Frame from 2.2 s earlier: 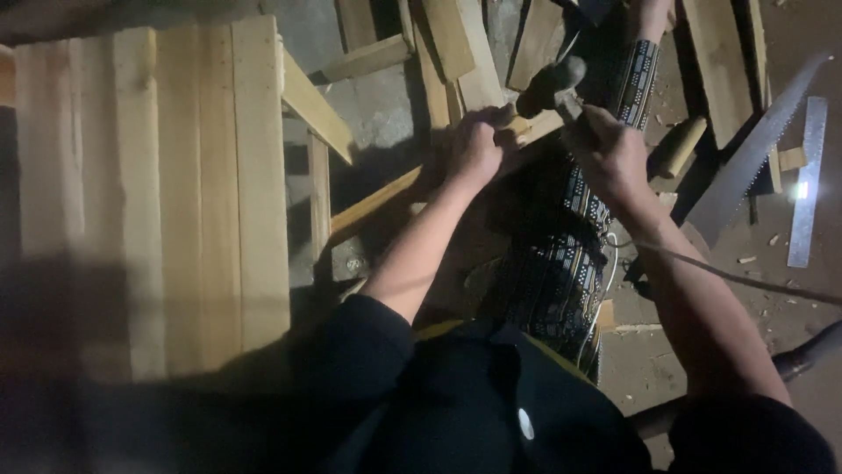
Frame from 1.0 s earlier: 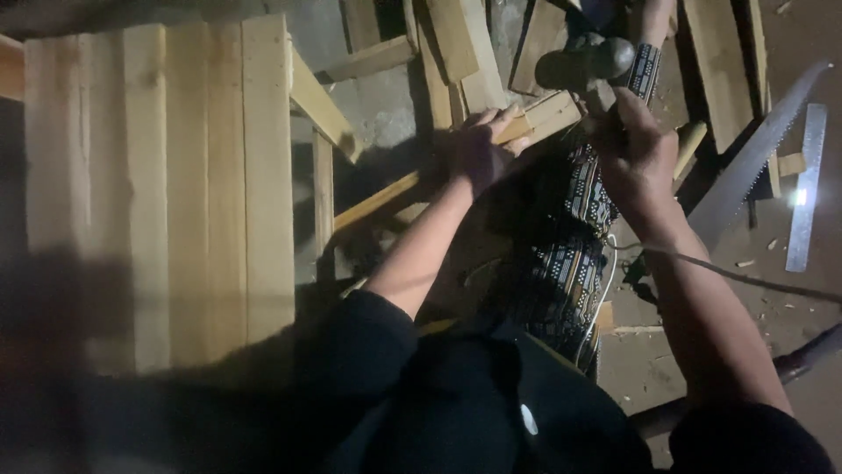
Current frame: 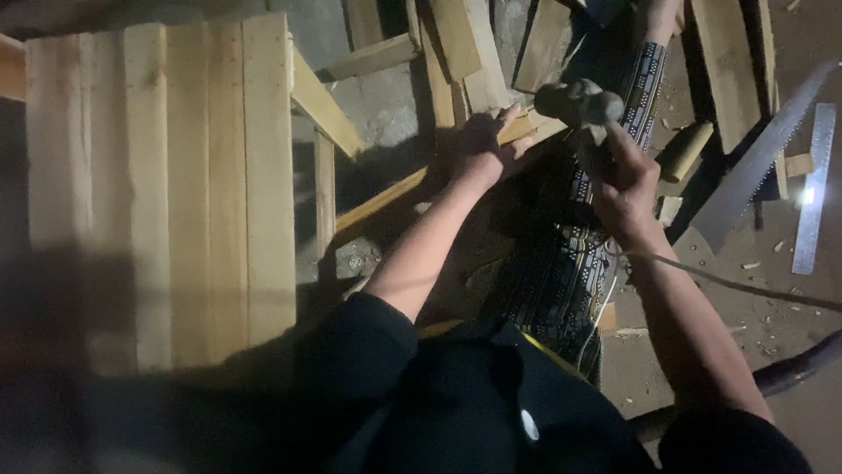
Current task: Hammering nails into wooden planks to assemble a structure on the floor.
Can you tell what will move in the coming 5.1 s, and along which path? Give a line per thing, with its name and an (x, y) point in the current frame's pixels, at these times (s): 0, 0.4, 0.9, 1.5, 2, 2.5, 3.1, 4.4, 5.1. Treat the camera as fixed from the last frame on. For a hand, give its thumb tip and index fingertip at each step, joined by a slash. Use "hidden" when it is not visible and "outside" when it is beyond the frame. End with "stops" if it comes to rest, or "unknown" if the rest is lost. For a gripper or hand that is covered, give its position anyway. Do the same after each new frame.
hammer: (591, 126) (586, 122) (563, 124) (568, 131) (580, 130) (594, 128) (595, 146) (655, 133) (693, 334)
narrow wooden plank: (432, 172) (427, 169) (428, 177) (429, 178) (431, 176) (431, 177) (428, 182) (444, 184) (463, 193)
left hand: (524, 144)/(517, 107) (517, 134)/(514, 110) (512, 146)/(504, 128) (522, 139)/(511, 115) (521, 138)/(503, 117) (522, 136)/(510, 118) (516, 150)/(518, 102) (507, 178)/(484, 131) (516, 174)/(496, 137)
right hand: (574, 150)/(587, 125) (571, 149)/(586, 120) (554, 145)/(571, 120) (556, 149)/(573, 124) (564, 152)/(584, 124) (583, 170)/(584, 124) (584, 169)/(595, 147) (645, 162)/(652, 148) (685, 332)/(695, 337)

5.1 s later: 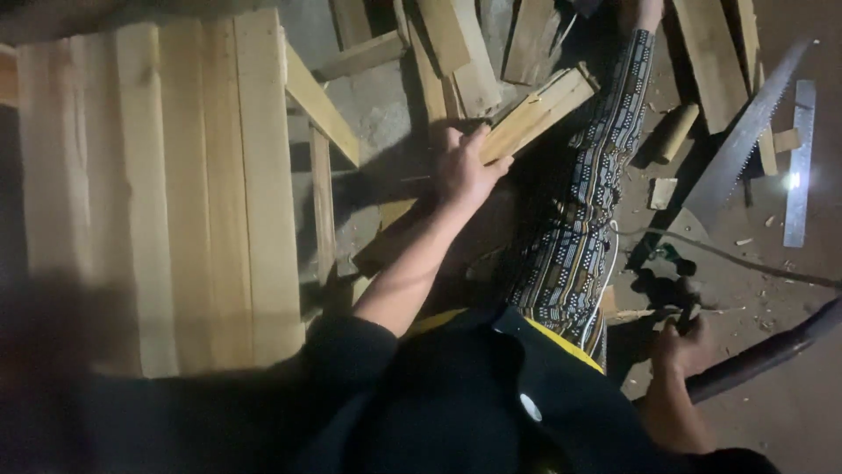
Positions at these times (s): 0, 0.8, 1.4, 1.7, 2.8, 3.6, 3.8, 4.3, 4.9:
hammer: (684, 320) (654, 333) stops
narrow wooden plank: (454, 184) (460, 179) (473, 207) (432, 178) (473, 198) (478, 157) (480, 165) (467, 174) (454, 172)
left hand: (507, 163)/(486, 126) (497, 176)/(496, 140) (510, 190)/(495, 151) (477, 164)/(486, 134) (497, 174)/(499, 129) (508, 143)/(511, 106) (490, 153)/(500, 148) (494, 153)/(491, 126) (491, 153)/(496, 112)
right hand: (676, 318)/(686, 323) (571, 139)/(563, 75) (559, 122)/(546, 93) (566, 90)/(543, 91) (556, 128)/(544, 84) (550, 125)/(553, 76) (552, 130)/(548, 76) (546, 129)/(547, 72) (561, 125)/(554, 66)

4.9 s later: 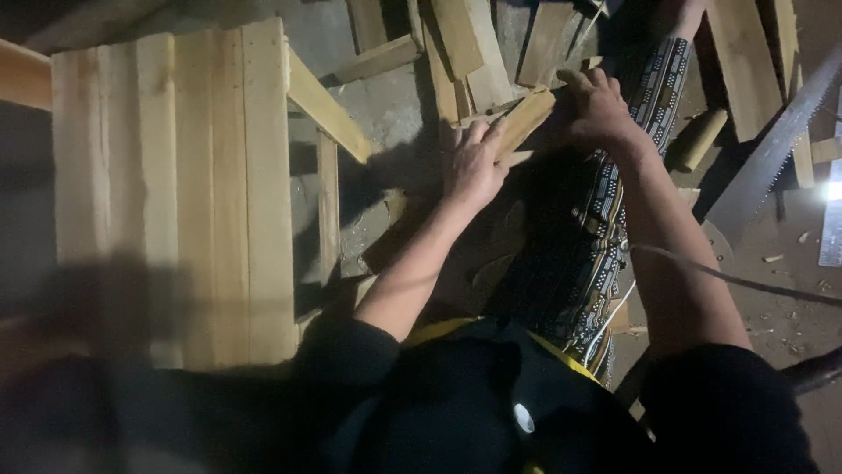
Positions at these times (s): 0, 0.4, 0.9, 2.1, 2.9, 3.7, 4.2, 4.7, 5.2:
hammer: (670, 341) (670, 341) (670, 341) (670, 341) (670, 341) (668, 346) (673, 346) (772, 191) (605, 106)
narrow wooden plank: (463, 178) (472, 176) (470, 176) (463, 180) (452, 165) (453, 159) (463, 162) (464, 173) (468, 182)
left hand: (499, 159)/(503, 119) (509, 157)/(509, 118) (508, 152)/(523, 117) (533, 137)/(538, 99) (522, 130)/(519, 98) (515, 128)/(516, 97) (532, 129)/(529, 98) (533, 136)/(530, 105) (527, 146)/(524, 128)
right hand: (568, 131)/(560, 75) (552, 131)/(552, 90) (552, 99)/(554, 88) (549, 107)/(552, 81) (624, 302)/(639, 283) (664, 330)/(676, 336) (686, 329)/(693, 333) (742, 203)/(755, 207) (596, 122)/(601, 128)

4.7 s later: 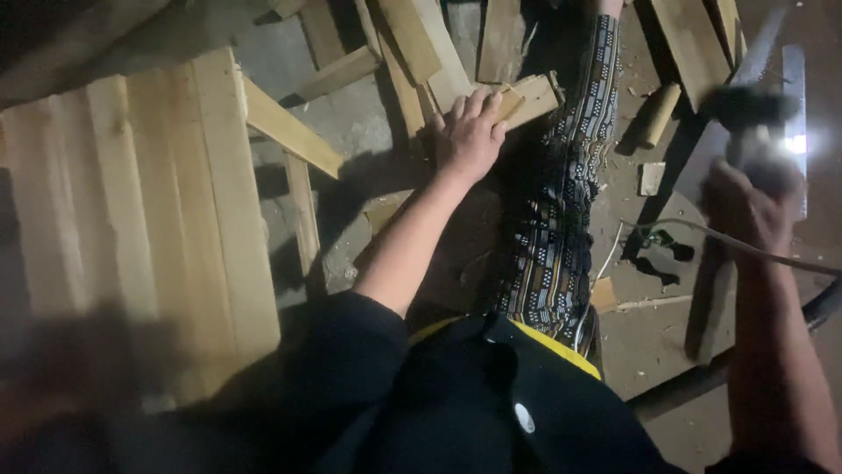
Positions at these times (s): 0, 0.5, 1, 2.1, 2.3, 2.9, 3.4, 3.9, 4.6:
hammer: (747, 151) (567, 88) (572, 80) (569, 105) (566, 105) (546, 107) (541, 103) (538, 103) (554, 97)
narrow wooden plank: (441, 171) (449, 179) (447, 178) (445, 178) (448, 181) (446, 188) (444, 187) (446, 187) (448, 180)
left hand: (504, 125)/(497, 94) (502, 135)/(497, 117) (506, 128)/(501, 110) (506, 131)/(501, 104) (511, 125)/(506, 105) (498, 142)/(497, 124) (493, 144)/(492, 143) (491, 147)/(497, 130) (511, 123)/(505, 124)
right hand: (720, 167)/(733, 169) (562, 105)/(568, 110) (576, 114)/(567, 108) (557, 120)/(567, 116) (547, 122)/(556, 109) (539, 124)/(550, 112) (534, 125)/(545, 109) (534, 120)/(547, 107) (549, 113)/(557, 103)

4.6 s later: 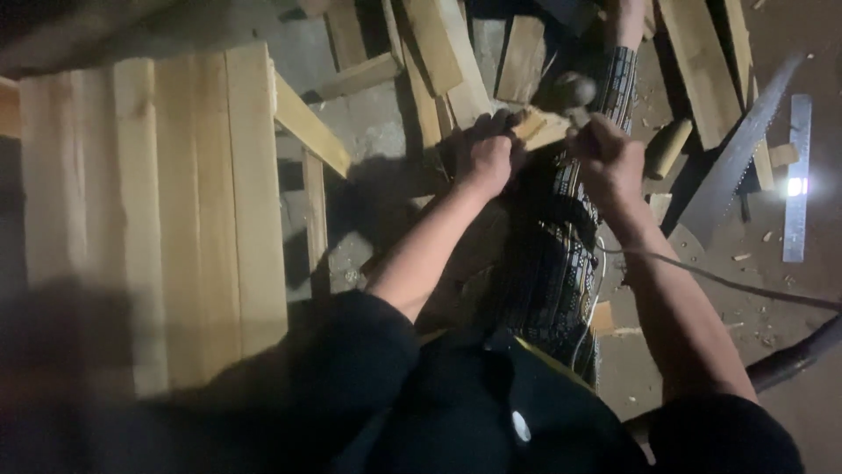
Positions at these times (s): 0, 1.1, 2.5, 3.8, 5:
hammer: (579, 116) (683, 277) hidden (596, 328) (596, 328)
narrow wooden plank: (458, 188) (450, 183) hidden (460, 204) (413, 182)
left hand: (524, 139)/(517, 140) (522, 148)/(505, 109) (331, 171)/(309, 147) (473, 209)/(470, 171) (426, 192)/(440, 143)
right hand: (565, 132)/(573, 124) (676, 275)/(682, 280) (492, 87)/(484, 71) (505, 135)/(494, 91) (501, 133)/(502, 90)

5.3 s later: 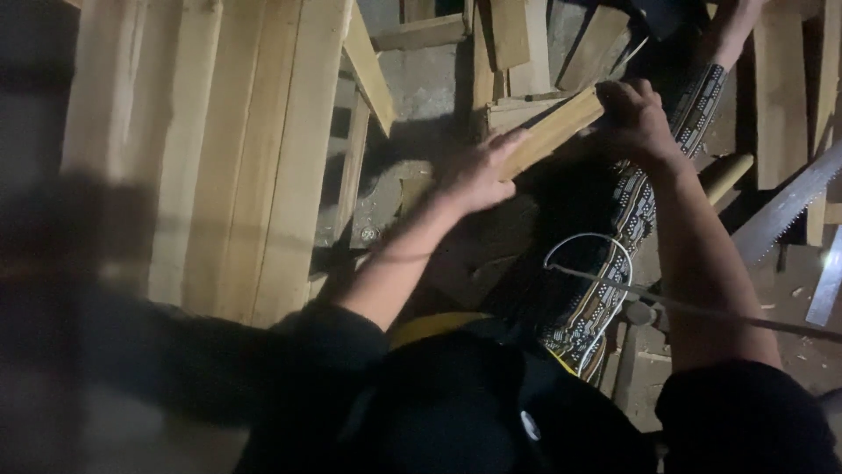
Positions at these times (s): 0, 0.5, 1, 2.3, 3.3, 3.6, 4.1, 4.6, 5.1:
narrow wooden plank: (500, 161) (548, 193) (483, 131) (502, 156) (516, 170) (504, 165) (506, 164) (518, 172) (516, 140)
left hand: (503, 181)/(531, 132) (562, 200)/(570, 139) (485, 143)/(518, 92) (528, 167)/(532, 134) (538, 181)/(540, 157) (526, 171)/(529, 137) (527, 175)/(524, 134) (544, 183)/(541, 155) (532, 132)/(538, 139)
right hand: (591, 137)/(601, 89) (605, 121)/(617, 81) (592, 124)/(608, 84) (597, 132)/(615, 89) (591, 137)/(614, 88) (592, 139)/(613, 88) (595, 137)/(614, 89) (595, 135)/(613, 87) (598, 137)/(623, 94)

